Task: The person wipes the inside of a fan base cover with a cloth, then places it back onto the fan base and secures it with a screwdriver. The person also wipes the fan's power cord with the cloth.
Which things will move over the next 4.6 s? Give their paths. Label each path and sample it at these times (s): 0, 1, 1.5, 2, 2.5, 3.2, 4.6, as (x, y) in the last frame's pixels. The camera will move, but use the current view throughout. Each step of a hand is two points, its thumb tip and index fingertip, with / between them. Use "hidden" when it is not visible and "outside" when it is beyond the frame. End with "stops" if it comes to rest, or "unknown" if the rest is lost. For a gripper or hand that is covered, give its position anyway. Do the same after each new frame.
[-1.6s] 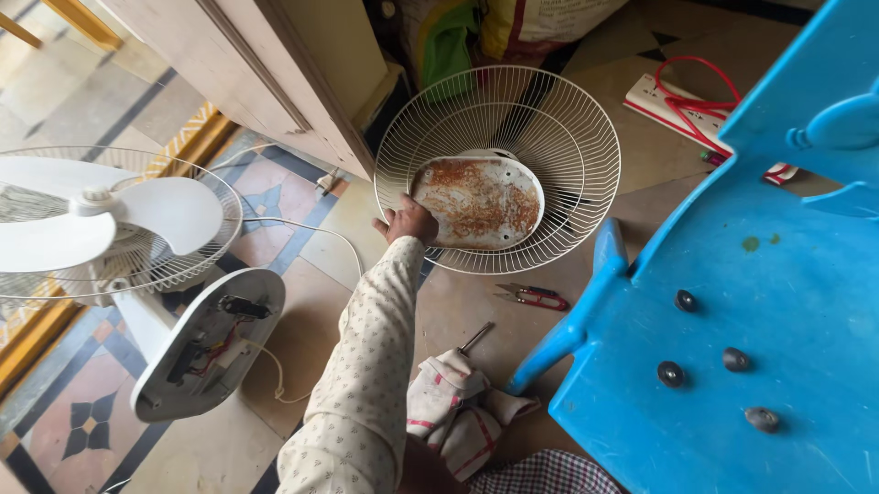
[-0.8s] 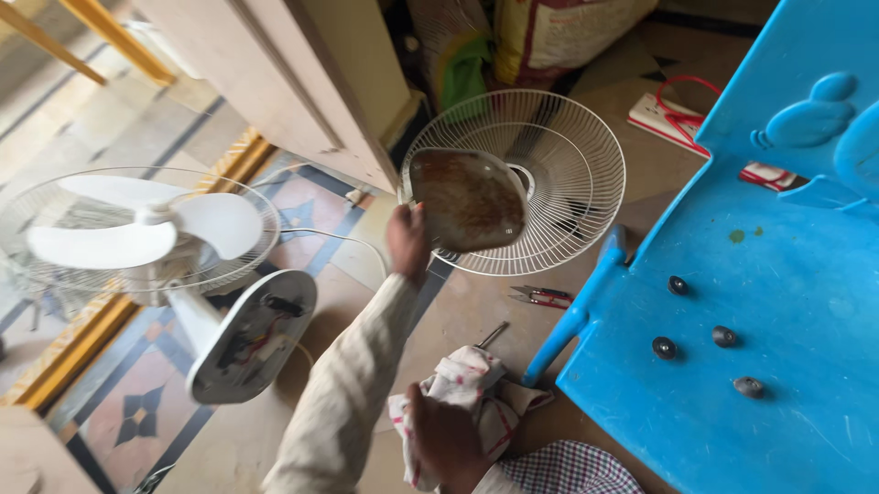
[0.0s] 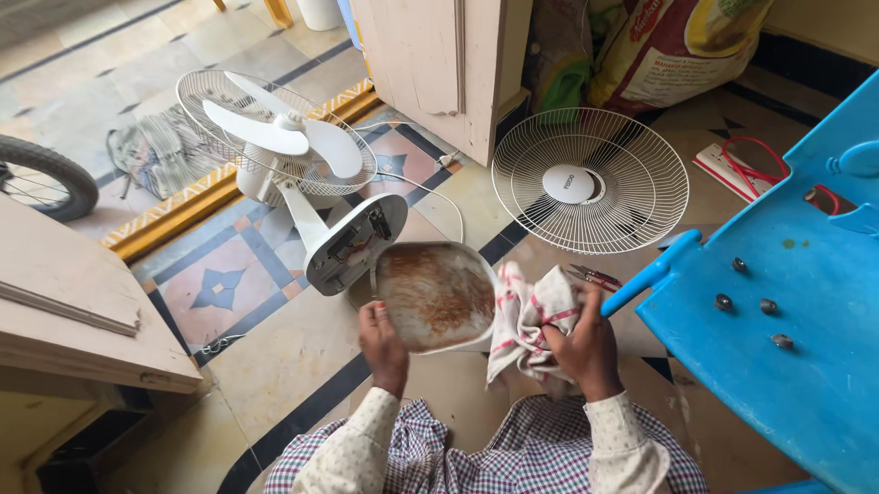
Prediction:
white fan base cover with rusty inside: (434, 295) (472, 309) (467, 302) (461, 275) (415, 265) (433, 263) (459, 294)
white cloth with red stripes: (533, 322) (500, 312) (501, 299) (483, 305) (521, 278) (466, 306) (509, 301)
left hand: (379, 306)/(384, 305) (444, 311)/(445, 304) (437, 310)/(438, 299) (410, 299)/(410, 293) (370, 289)/(372, 285) (382, 292)/(388, 291) (421, 312)/(421, 301)
right hand: (545, 326)/(572, 293) (478, 309)/(478, 279) (476, 307)/(478, 278) (437, 339)/(449, 299) (526, 284)/(533, 266) (448, 342)/(449, 341) (467, 312)/(483, 288)

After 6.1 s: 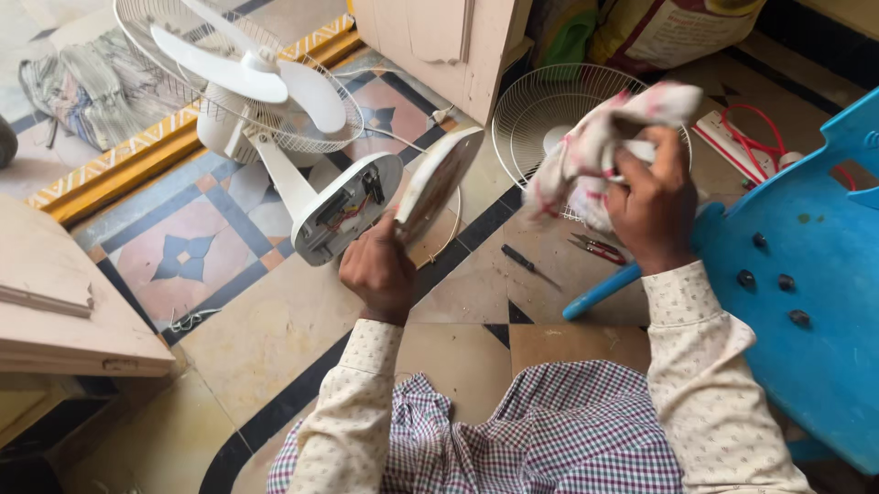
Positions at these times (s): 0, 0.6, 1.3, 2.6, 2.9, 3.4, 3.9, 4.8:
white fan base cover with rusty inside: (438, 185) (460, 162) (470, 179) (458, 196) (513, 211) (531, 223) (504, 208) (519, 220)
white cloth with red stripes: (602, 154) (587, 205) (569, 219) (518, 252) (536, 241) (547, 237) (554, 239) (561, 221)
left hand: (388, 223)/(389, 208) (427, 205)/(417, 184) (442, 209)/(432, 194) (396, 209)/(399, 201) (460, 225)/(466, 223) (492, 248)/(495, 225) (449, 226)/(442, 211) (481, 252)/(477, 236)
right hand: (620, 179)/(620, 145) (543, 233)/(547, 206) (511, 248)/(514, 224) (503, 261)/(495, 230) (479, 272)/(473, 246) (506, 269)/(507, 235) (550, 251)/(561, 199) (516, 255)/(515, 222)

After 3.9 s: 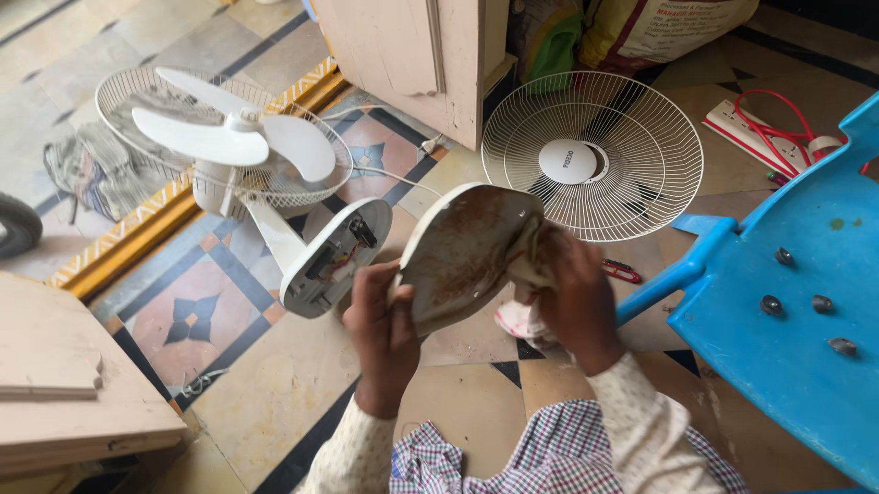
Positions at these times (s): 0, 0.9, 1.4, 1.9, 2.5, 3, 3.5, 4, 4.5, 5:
white fan base cover with rusty inside: (467, 255) (487, 263) (440, 251) (460, 259) (433, 252) (448, 255) (473, 255) (492, 274) (498, 259) (470, 286)
white cloth with red stripes: (533, 274) (535, 257) (547, 270) (555, 273) (490, 297) (539, 279) (458, 367) (525, 253) (525, 280) (555, 281)
left hand: (411, 281)/(402, 267) (451, 302)/(446, 286) (381, 310)/(368, 284) (406, 312)/(395, 284) (357, 294)/(355, 280) (387, 295)/(379, 275) (408, 292)/(407, 279) (444, 308)/(440, 296) (442, 309)/(434, 291) (356, 314)/(359, 290)
right hand: (531, 287)/(534, 232) (493, 297)/(485, 265) (500, 300)/(488, 258) (495, 273)/(498, 243) (458, 325)/(452, 310) (475, 291)/(480, 281) (457, 335)/(444, 308) (454, 327)/(474, 272) (457, 340)/(468, 311) (561, 280)/(570, 222)

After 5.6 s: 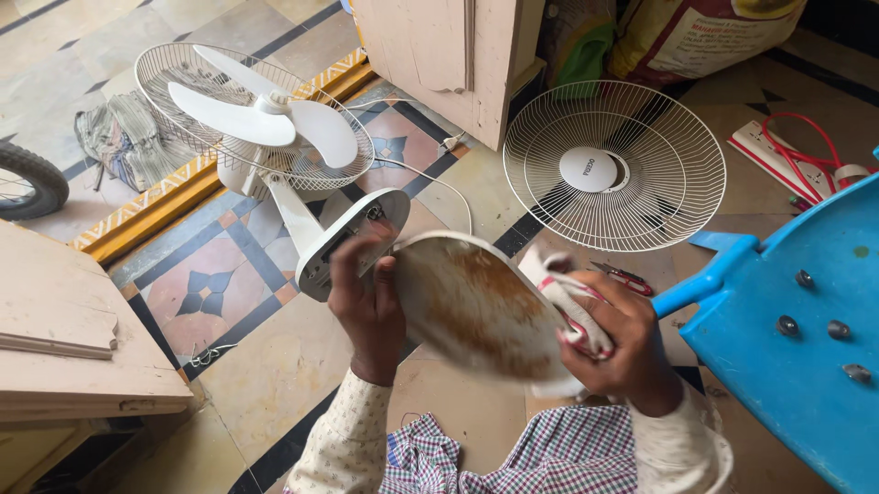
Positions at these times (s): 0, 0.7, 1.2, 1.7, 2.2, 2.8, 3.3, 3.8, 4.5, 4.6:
white fan base cover with rusty inside: (478, 307) (477, 259) (536, 281) (523, 282) (537, 332) (500, 258) (564, 262) (491, 274) (433, 239) (403, 235)
white cloth with red stripes: (566, 313) (527, 318) (557, 283) (587, 304) (616, 306) (535, 313) (581, 268) (576, 305) (453, 252) (508, 186)
left hand: (390, 255)/(370, 241) (423, 265)/(423, 255) (526, 358)/(527, 324) (465, 339)/(456, 312) (522, 381)/(497, 331) (442, 300)/(446, 302) (524, 354)/(495, 346) (440, 282)/(432, 259) (349, 246)/(349, 253) (330, 250)/(334, 258)
right hand: (563, 336)/(561, 290) (492, 375)/(500, 327) (505, 346)/(520, 304) (615, 258)/(630, 230) (605, 348)/(637, 316) (460, 333)/(484, 300) (540, 302)/(586, 262) (554, 267)/(587, 228) (433, 258)/(449, 201) (455, 213)/(495, 147)

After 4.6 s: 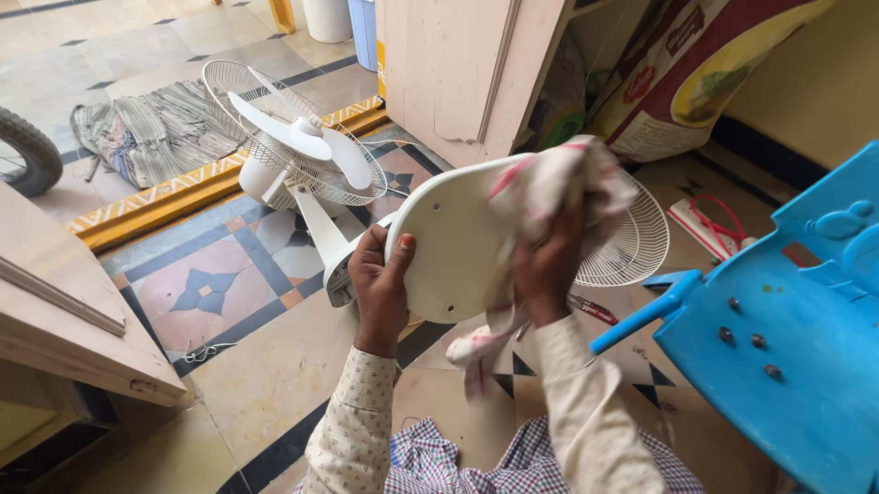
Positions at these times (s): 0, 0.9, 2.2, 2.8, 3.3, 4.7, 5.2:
white fan base cover with rusty inside: (467, 240) (454, 194) (520, 270) (513, 218) (487, 223) (470, 197) (480, 247)
white cloth with red stripes: (552, 213) (523, 301) (577, 220) (514, 235) (513, 315) (520, 286) (545, 189)
left hand: (408, 244)/(405, 252) (352, 229)/(368, 238) (468, 260)/(480, 236) (438, 240)/(450, 217) (420, 237)/(429, 223) (408, 234)/(410, 215) (444, 247)/(443, 225)
right hand: (506, 229)/(547, 184) (534, 245)/(532, 235) (525, 260)/(533, 228) (462, 249)/(464, 218) (508, 330)/(495, 317) (518, 310)/(510, 282) (525, 262)/(505, 237)

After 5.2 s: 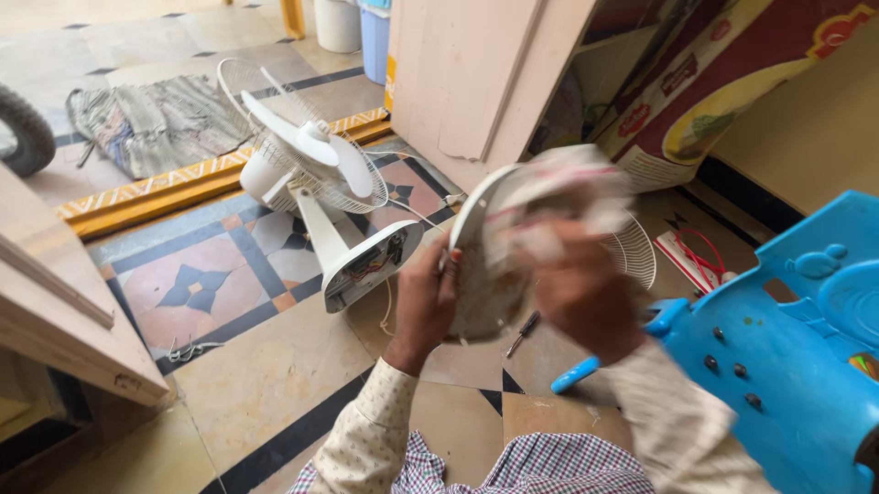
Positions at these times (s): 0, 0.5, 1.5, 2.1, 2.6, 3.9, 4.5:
white fan base cover with rusty inside: (492, 257) (479, 220) (491, 231) (474, 202) (434, 186) (431, 188) (462, 204)
white cloth with red stripes: (560, 206) (501, 348) (532, 270) (545, 313) (498, 317) (502, 321) (465, 268)
left hand: (458, 254)/(458, 232) (429, 243)/(426, 219) (437, 264)/(434, 236) (406, 257)/(402, 235) (394, 261)/(382, 241) (373, 248)/(366, 220) (391, 250)/(402, 224)
right hand: (536, 273)/(519, 248) (519, 339)/(502, 308) (509, 247)/(525, 201) (548, 323)/(537, 272) (484, 341)/(512, 280) (507, 260)/(514, 224) (429, 326)/(422, 291)

